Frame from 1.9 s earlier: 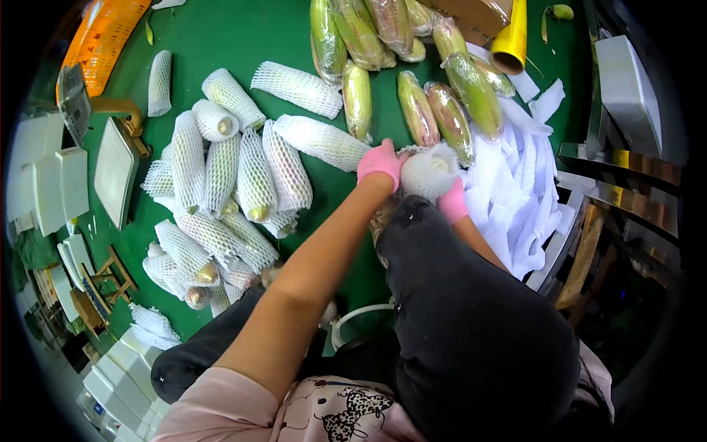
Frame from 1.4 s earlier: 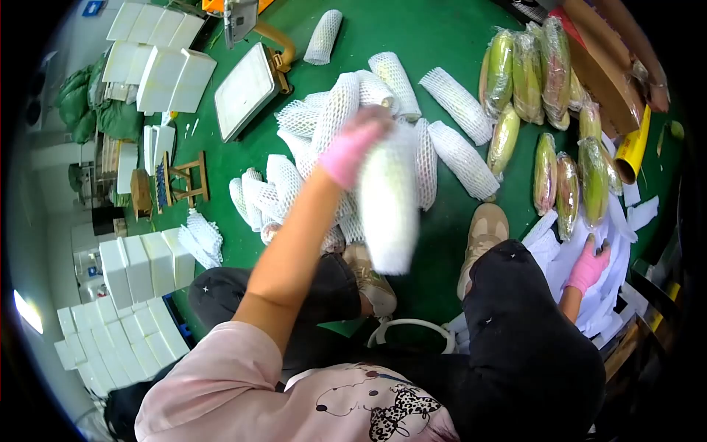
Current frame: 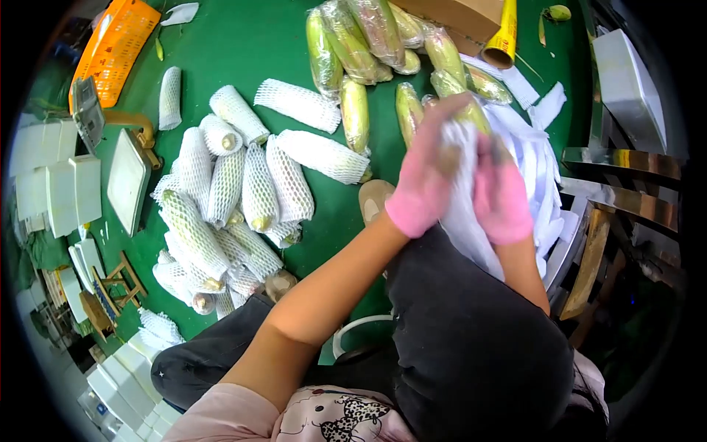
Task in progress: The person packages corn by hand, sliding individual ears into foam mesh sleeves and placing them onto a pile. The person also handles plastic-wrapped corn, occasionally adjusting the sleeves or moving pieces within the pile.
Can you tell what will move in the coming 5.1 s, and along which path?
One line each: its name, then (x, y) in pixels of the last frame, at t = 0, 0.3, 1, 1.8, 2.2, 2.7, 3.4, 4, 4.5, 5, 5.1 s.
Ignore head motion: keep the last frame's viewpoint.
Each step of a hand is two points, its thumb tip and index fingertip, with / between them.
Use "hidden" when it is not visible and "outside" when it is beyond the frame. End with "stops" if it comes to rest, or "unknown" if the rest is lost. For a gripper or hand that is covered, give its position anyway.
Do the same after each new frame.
white foam mesh sleeve: (464, 193) (439, 194) (466, 207) (424, 179) (415, 117) (360, 199) (370, 213) (272, 122) (259, 113) stops
plastic-wrapped corn ear: hidden hidden (414, 108) (414, 108) (411, 108) (346, 156) (364, 215) (272, 122) (259, 113) stops
white foam mesh sleeve: hidden hidden hidden hidden hidden hidden hidden (467, 212) (428, 216) (382, 209) (383, 217)
left hand: (464, 152)/(459, 99) (386, 129)/(406, 122) (426, 164)/(419, 160) (383, 137)/(390, 140) (385, 107)/(370, 97) (321, 155)/(361, 138) (339, 184)/(369, 178) (250, 97)/(236, 88) (422, 188)/(439, 138) (379, 138)/(399, 128) (378, 150)/(394, 147)
right hand: (482, 138)/(464, 134) (408, 157)/(408, 145) (433, 170)/(434, 167) (447, 180)/(446, 156) (462, 101)/(463, 101) (380, 194)/(370, 187) (367, 153)/(366, 146) (473, 189)/(471, 185) (426, 173)/(422, 153) (395, 160)/(391, 152) (394, 169)/(396, 161)

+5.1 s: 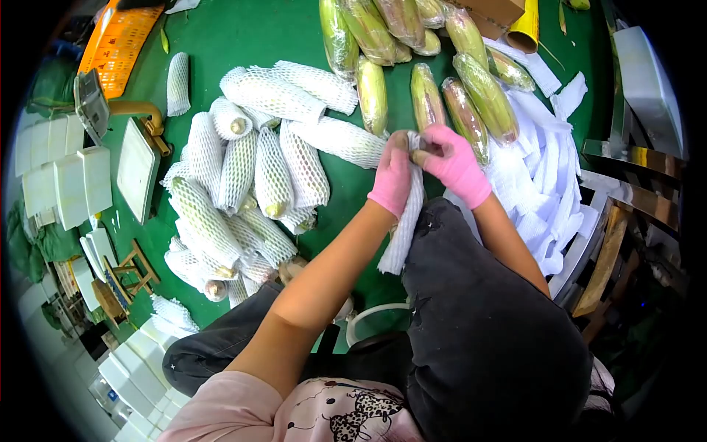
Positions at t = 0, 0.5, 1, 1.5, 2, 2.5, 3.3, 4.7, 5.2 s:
white foam mesh sleeve: (405, 208) (426, 166) (411, 106) (482, 173) (394, 152) (265, 135) (274, 129) stops
plastic-wrapped corn ear: (428, 97) (428, 97) (424, 106) (473, 176) (395, 161) (264, 135) (274, 129) stops
white foam mesh sleeve: hidden hidden hidden hidden hidden hidden (436, 162) (485, 134) (388, 184)
plastic-wrapped corn ear: (486, 97) (486, 97) (486, 97) (486, 97) (486, 97) (486, 97) (486, 97) (471, 119) (384, 186)
left hand: (399, 134)/(415, 131) (384, 126)/(401, 133) (428, 119)/(425, 104) (442, 149)/(442, 152) (394, 143)/(412, 141) (283, 168)/(290, 159) (423, 83)/(425, 49) (442, 96)/(453, 102) (356, 170)/(375, 144)
right hand: (416, 155)/(418, 146) (427, 143)/(420, 146) (408, 71)/(408, 66) (496, 168)/(495, 158) (406, 193)/(401, 157) (422, 167)/(430, 134) (418, 123)/(404, 96) (529, 137)/(523, 119) (441, 156)/(411, 152)

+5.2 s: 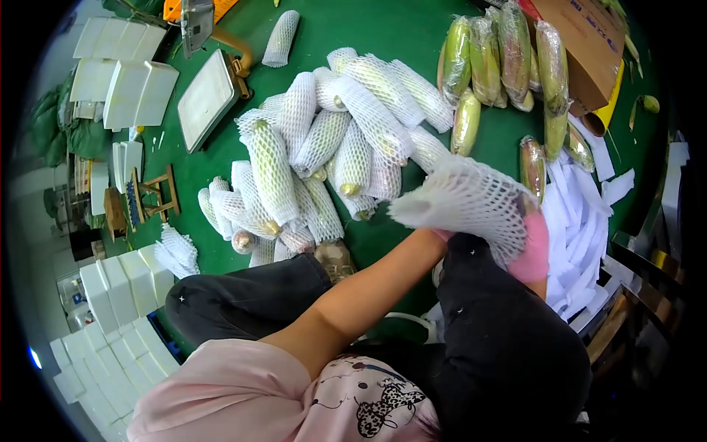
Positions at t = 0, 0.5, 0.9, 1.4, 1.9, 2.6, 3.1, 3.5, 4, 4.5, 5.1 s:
white foam mesh sleeve: (464, 204) (345, 156) (352, 136) stops
plastic-wrapped corn ear: (464, 204) (346, 163) (352, 136) stops
white foam mesh sleeve: hidden (511, 230) (501, 231) (500, 203) (485, 190) (489, 209) (538, 170) (572, 182) (608, 236) (565, 197) (543, 205)
plastic-wrapped corn ear: hidden hidden hidden (526, 121) (526, 121) (474, 240) (526, 195) (553, 205) (581, 251) (557, 201) (526, 243)
left hand: (447, 182)/(471, 168) (319, 104)/(317, 91) (420, 147)/(426, 114) (512, 162)/(508, 135) (466, 141)/(470, 143) (472, 175)/(508, 194) (511, 241)/(517, 177) (502, 277)/(503, 192) (520, 228)/(560, 243) (477, 197)/(498, 166) (503, 342)/(457, 185)
right hand: (528, 196)/(503, 184) (530, 202)/(532, 192) (505, 218)/(506, 202) (513, 159)/(502, 149) (490, 181)/(492, 166) (518, 188)/(530, 187) (538, 187)/(535, 171) (599, 176)/(570, 145) (604, 169)/(579, 205) (585, 161)/(566, 145) (467, 342)/(535, 254)

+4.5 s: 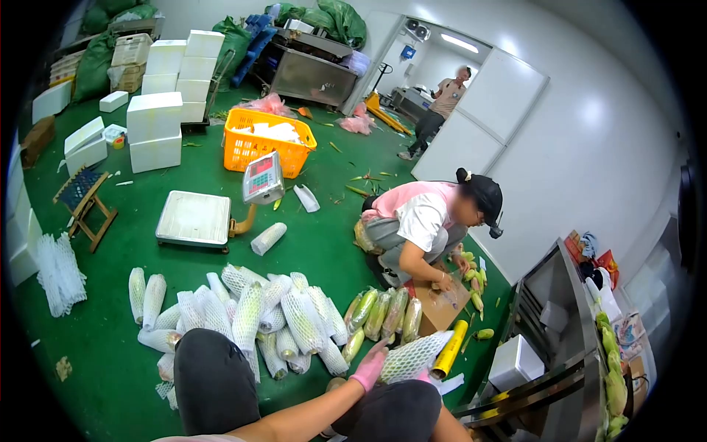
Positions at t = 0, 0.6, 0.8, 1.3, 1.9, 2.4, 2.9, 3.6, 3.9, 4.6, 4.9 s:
white foam mesh sleeve: (414, 357) (413, 335) (396, 351) (382, 373) (275, 302) (280, 311) stops
plastic-wrapped corn ear: (411, 358) (410, 342) (395, 351) (381, 375) (277, 306) (280, 315) stops
white foam mesh sleeve: hidden hidden hidden hidden hidden (392, 415) (394, 385) (375, 381) (383, 369) (360, 364) (365, 361)
plastic-wrapped reddish corn ear: (387, 375) (387, 375) (387, 375) (387, 375) (387, 375) (387, 375) (387, 375) (387, 375) (387, 375) (355, 369) (363, 367)
left hand: (385, 348)/(390, 342) (410, 370)/(397, 327) (397, 365)/(392, 335) (385, 388)/(383, 364) (291, 336)/(291, 315) (353, 361)/(354, 341) (399, 356)/(393, 339) (376, 356)/(363, 353) (371, 346)/(374, 354) (354, 350)/(359, 352) (356, 353)/(360, 356)
right hand: (423, 343)/(415, 340) (401, 365)/(416, 331) (400, 359)/(402, 343) (386, 375)/(384, 373) (417, 407)/(412, 406) (398, 415)/(398, 412) (386, 359)/(383, 356) (372, 363)/(372, 361) (391, 362)/(393, 355) (378, 359)/(381, 356) (399, 341)/(402, 343)

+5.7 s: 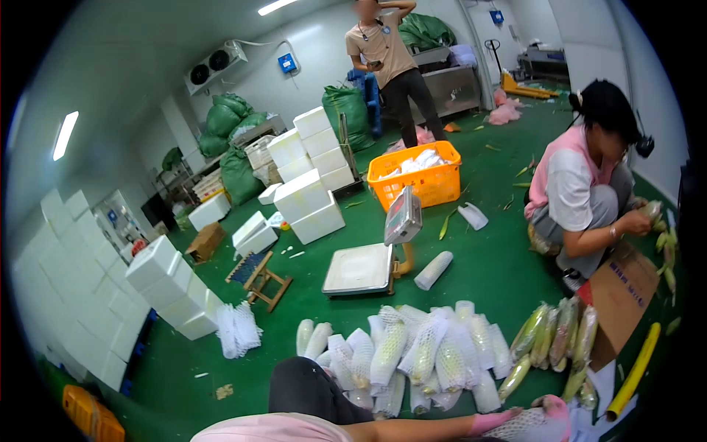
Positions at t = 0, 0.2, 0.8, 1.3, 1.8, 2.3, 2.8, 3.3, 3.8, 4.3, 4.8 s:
white foam mesh sleeve: (519, 425) (511, 428) outside outside outside outside outside outside outside outside outside
plastic-wrapped reddish corn ear: (519, 425) (512, 430) outside outside outside outside outside outside outside outside outside
left hand: (522, 410)/(533, 416) (508, 410)/(512, 416) outside outside outside outside outside outside outside/(352, 429) outside/(377, 431) outside
right hand: (542, 403)/(541, 406) (526, 410)/(526, 415) outside outside outside outside outside outside outside outside outside

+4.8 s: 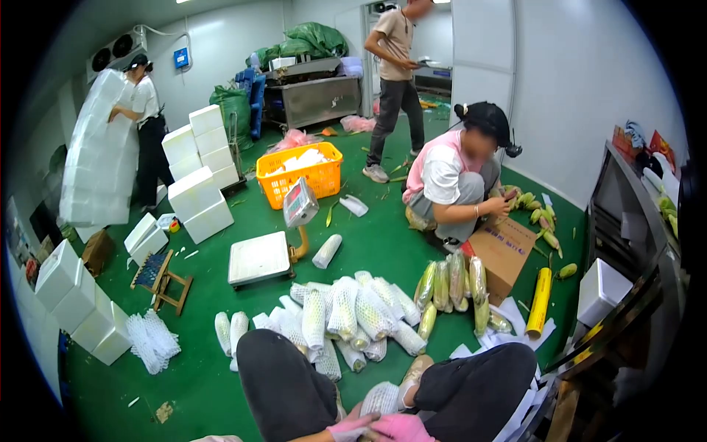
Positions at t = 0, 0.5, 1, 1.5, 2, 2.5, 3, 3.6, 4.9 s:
white foam mesh sleeve: (379, 404) (289, 371) (222, 391) hidden hidden hidden hidden hidden hidden
plastic-wrapped reddish corn ear: (379, 409) (289, 371) (222, 391) hidden hidden hidden hidden hidden hidden
white foam mesh sleeve: hidden hidden hidden hidden (471, 345) (452, 319) (443, 311) (428, 300) (456, 341)
plastic-wrapped corn ear: hidden hidden hidden hidden (442, 282) (442, 282) (442, 282) (447, 290) (450, 355)
left hand: (378, 415)/(371, 400) (279, 397)/(301, 360) (217, 384)/(215, 396) (240, 348)/(231, 341) (380, 273)/(395, 269) (449, 307)/(450, 291) (435, 291)/(436, 297) (443, 299)/(440, 297) (440, 347)/(448, 356)
right hand: (375, 439)/(370, 426) (415, 407)/(410, 403) (385, 415)/(381, 412) (495, 396)/(498, 388) (479, 349)/(489, 342) (448, 306)/(442, 305) (452, 293)/(453, 291) (444, 294)/(457, 276) (474, 327)/(483, 321)

